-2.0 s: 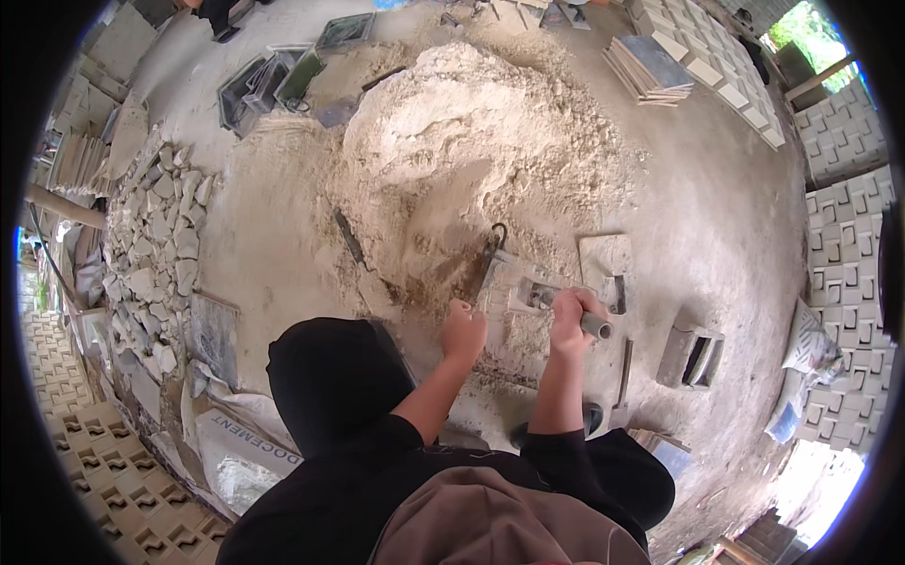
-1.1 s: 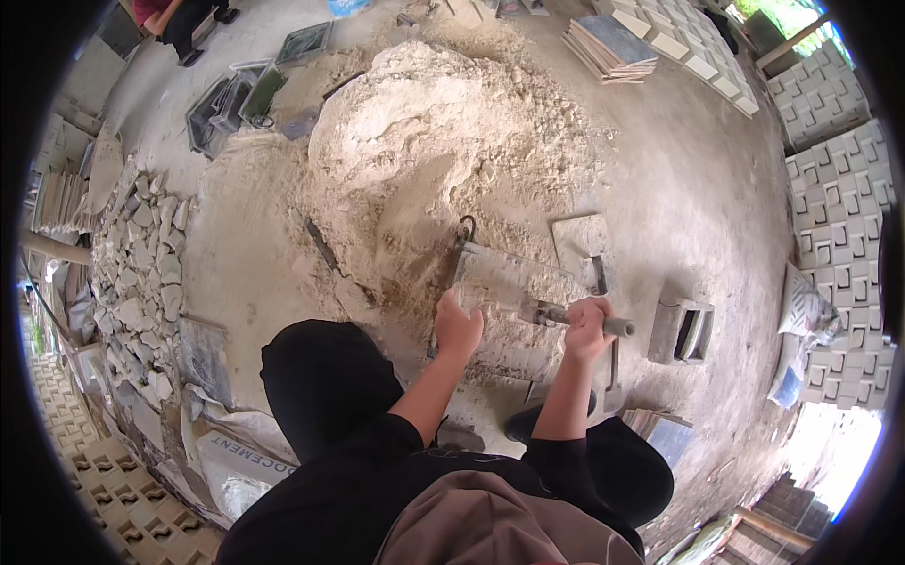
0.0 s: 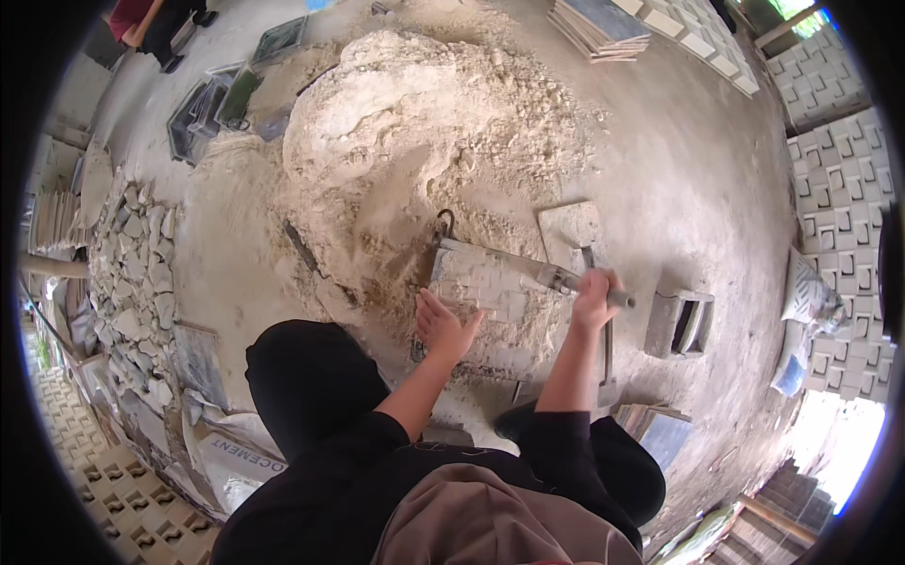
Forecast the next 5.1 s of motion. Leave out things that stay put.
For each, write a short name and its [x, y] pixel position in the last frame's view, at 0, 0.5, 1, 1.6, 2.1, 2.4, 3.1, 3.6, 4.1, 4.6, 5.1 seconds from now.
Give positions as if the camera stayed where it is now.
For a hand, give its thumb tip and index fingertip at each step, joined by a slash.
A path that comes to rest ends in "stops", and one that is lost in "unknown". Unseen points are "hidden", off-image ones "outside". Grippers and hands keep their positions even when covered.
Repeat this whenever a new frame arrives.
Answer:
metal hammer: [583, 285] [580, 325] [555, 352] [532, 370] [488, 343] [496, 314] [515, 337] [534, 329] [487, 288] [523, 325] [520, 373]
left hand: [478, 314]/[421, 292] [463, 306]/[418, 291] [440, 290]/[425, 288] [429, 287]/[431, 290] [434, 289]/[435, 288] [440, 293]/[444, 294] [433, 290]/[434, 298] [432, 292]/[430, 297] [437, 292]/[435, 298] [434, 293]/[435, 304] [438, 291]/[438, 295]
right hand: [602, 274]/[595, 289] [593, 311]/[590, 328] [569, 341]/[563, 354] [535, 364]/[537, 378] [477, 342]/[484, 347] [503, 303]/[504, 316] [530, 332]/[528, 349] [540, 312]/[533, 327] [498, 269]/[498, 288] [528, 308]/[523, 326] [529, 362]/[525, 374]

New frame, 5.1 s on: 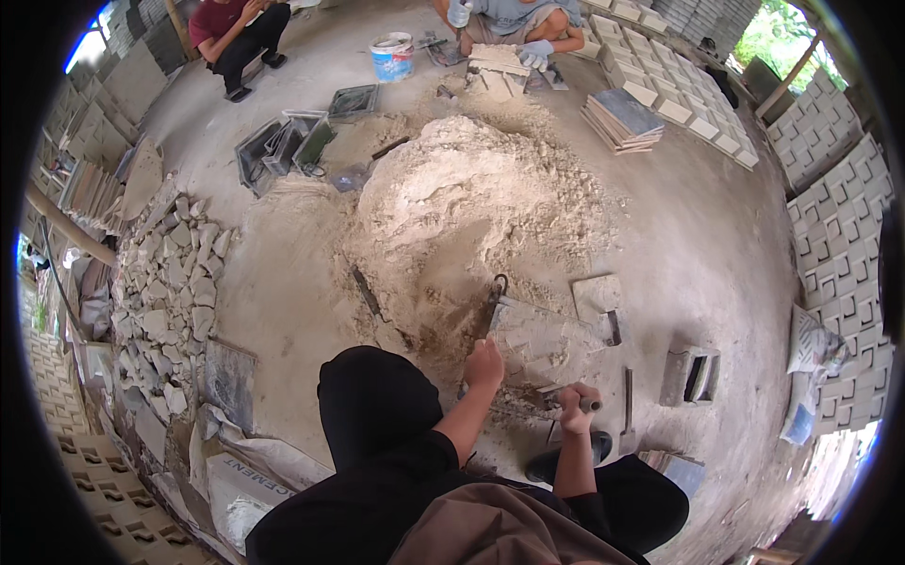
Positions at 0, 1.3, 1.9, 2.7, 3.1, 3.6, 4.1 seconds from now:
metal hammer: [563, 400] [565, 355] [555, 352] [552, 341] [553, 320] [584, 349] [619, 390]
left hand: [489, 338]/[485, 344] [478, 336]/[476, 343] [477, 337]/[475, 343] [484, 338]/[479, 346] [482, 334]/[477, 342] [491, 343]/[473, 333] [514, 362]/[499, 330]
right hand: [571, 390]/[567, 401] [565, 346]/[564, 359] [554, 340]/[550, 352] [553, 329]/[552, 343] [557, 313]/[554, 326] [598, 334]/[595, 346] [629, 372]/[626, 380]

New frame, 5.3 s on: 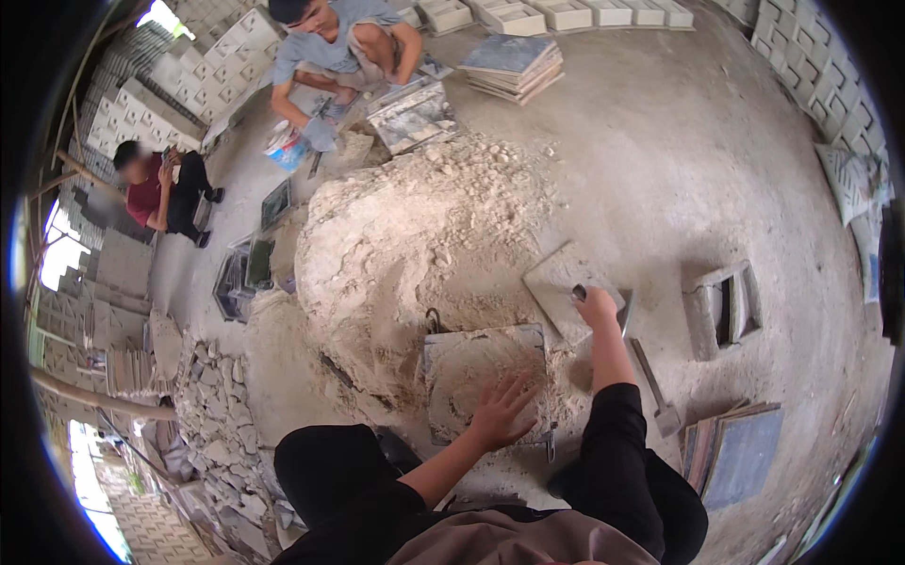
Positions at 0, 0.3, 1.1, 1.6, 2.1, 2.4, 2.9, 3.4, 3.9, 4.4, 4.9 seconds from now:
wooden float with dark handle: [573, 290] [580, 303] [507, 395] [499, 372] [494, 345] [500, 327] [472, 310] [471, 404] [469, 392] [460, 352] [470, 262]
left hand: [533, 420]/[532, 384] [435, 364]/[422, 342] [507, 402]/[506, 380] [504, 380]/[501, 353] [500, 350]/[500, 324] [499, 326]/[499, 302] [448, 302]/[443, 280] [474, 408]/[458, 382] [470, 392]/[453, 365] [463, 350]/[444, 325] [436, 292]/[419, 279]
right hand: [575, 302]/[585, 295] [587, 315]/[597, 318] [510, 411]/[519, 412] [506, 390]/[516, 389] [505, 361]/[514, 363] [504, 338]/[513, 340] [474, 336]/[485, 333] [477, 425]/[486, 420] [477, 410]/[487, 404] [469, 367]/[478, 365] [477, 278]/[483, 283]

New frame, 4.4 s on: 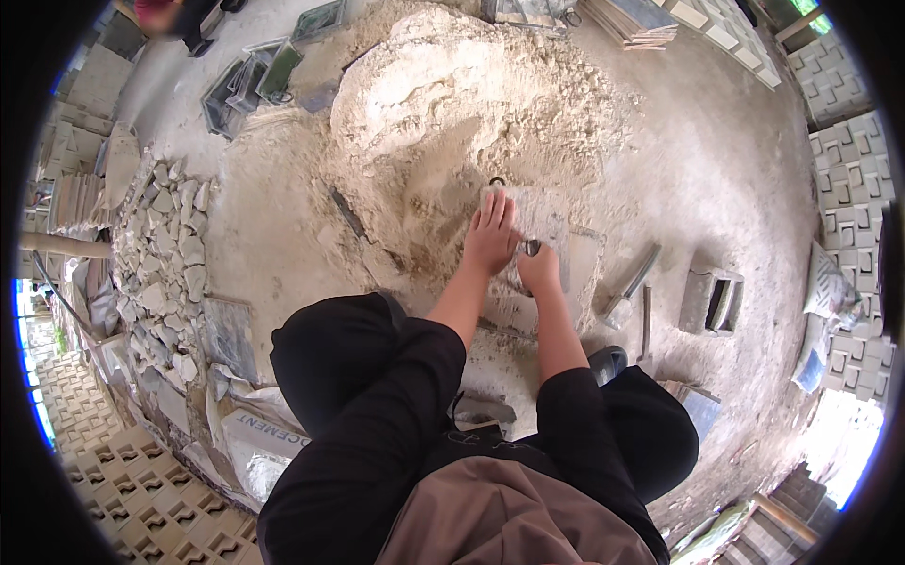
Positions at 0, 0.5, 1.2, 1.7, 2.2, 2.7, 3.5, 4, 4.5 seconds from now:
wooden float with dark handle: [520, 233] [546, 153] [553, 182] stops
square-bladed metal trowel: [318, 97] [318, 97] [318, 97] [318, 97] [317, 97] [276, 109] [633, 202] [566, 292] [565, 285]
left hand: [518, 233]/[509, 200] [509, 165]/[493, 144] [421, 100]/[416, 106] [324, 149]/[331, 153] [320, 115]/[327, 118] [275, 130]/[279, 131] [594, 159]/[587, 158] [544, 301]/[548, 268] [539, 308]/[545, 275]
right hand: [523, 252]/[527, 253] [544, 170]/[545, 177] [547, 204]/[553, 214] [556, 222]/[562, 231] [557, 226]/[561, 236] [547, 224]/[553, 231] [627, 274]/[638, 231] [570, 326]/[564, 320] [568, 327]/[564, 313]

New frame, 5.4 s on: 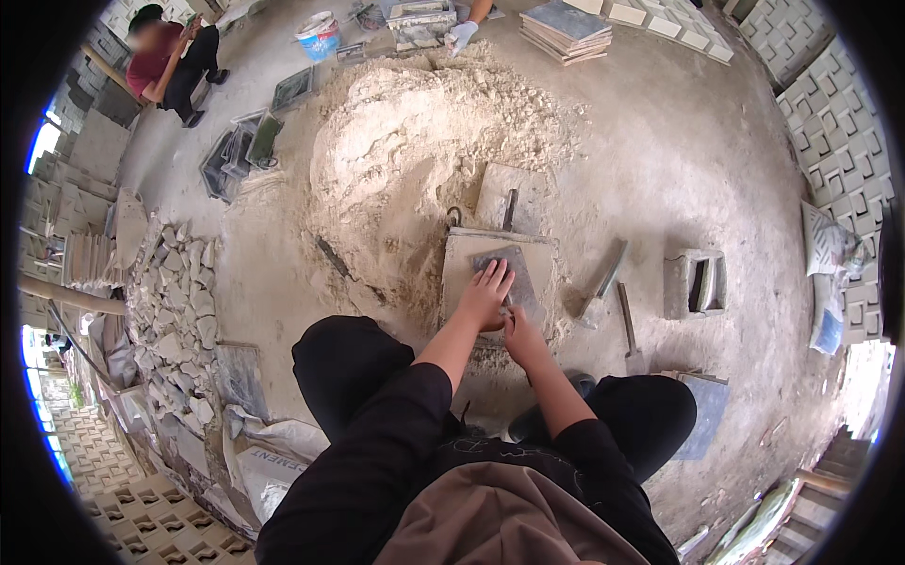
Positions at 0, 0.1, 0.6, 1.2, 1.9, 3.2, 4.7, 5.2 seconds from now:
square-bladed metal trowel: [506, 282] [499, 274] [502, 219] [538, 273] [529, 289] [530, 310] [539, 259] [530, 274]
left hand: [504, 311]/[511, 273] [500, 296]/[510, 260] [477, 253]/[476, 229] [513, 292]/[510, 264] [489, 288]/[488, 260] stops
right hand: [505, 319]/[510, 310] [502, 304]/[506, 295] [512, 249]/[514, 250] [535, 308]/[541, 302] [529, 318]/[534, 314] [526, 353]/[535, 347] [535, 292]/[542, 289] [542, 314]/[547, 304]

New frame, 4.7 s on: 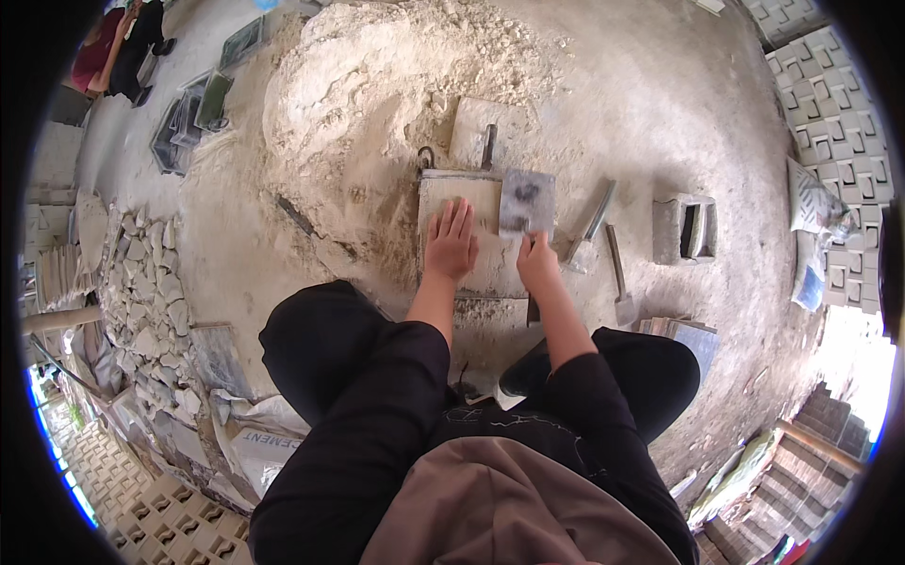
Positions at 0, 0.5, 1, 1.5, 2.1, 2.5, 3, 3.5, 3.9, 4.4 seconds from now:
square-bladed metal trowel: [527, 202] [520, 219] [508, 198] [520, 197] [498, 198] [490, 154] [474, 260] [450, 179] [454, 217] [461, 235]
left hand: [474, 236]/[468, 206] [474, 236]/[470, 207] [477, 236]/[473, 206] [474, 236]/[471, 207] [473, 231]/[465, 202] [454, 206]/[439, 188] [472, 299]/[467, 265] [438, 216]/[439, 184] [436, 235]/[441, 207] [460, 261]/[462, 228]
right hand: [523, 238]/[530, 233] [533, 262]/[537, 251] [511, 235]/[515, 230] [524, 237]/[529, 231] [496, 234]/[499, 229] [494, 193]/[503, 193] [506, 287]/[517, 280] [470, 207]/[481, 205] [480, 241]/[497, 238] [496, 250]/[509, 250]

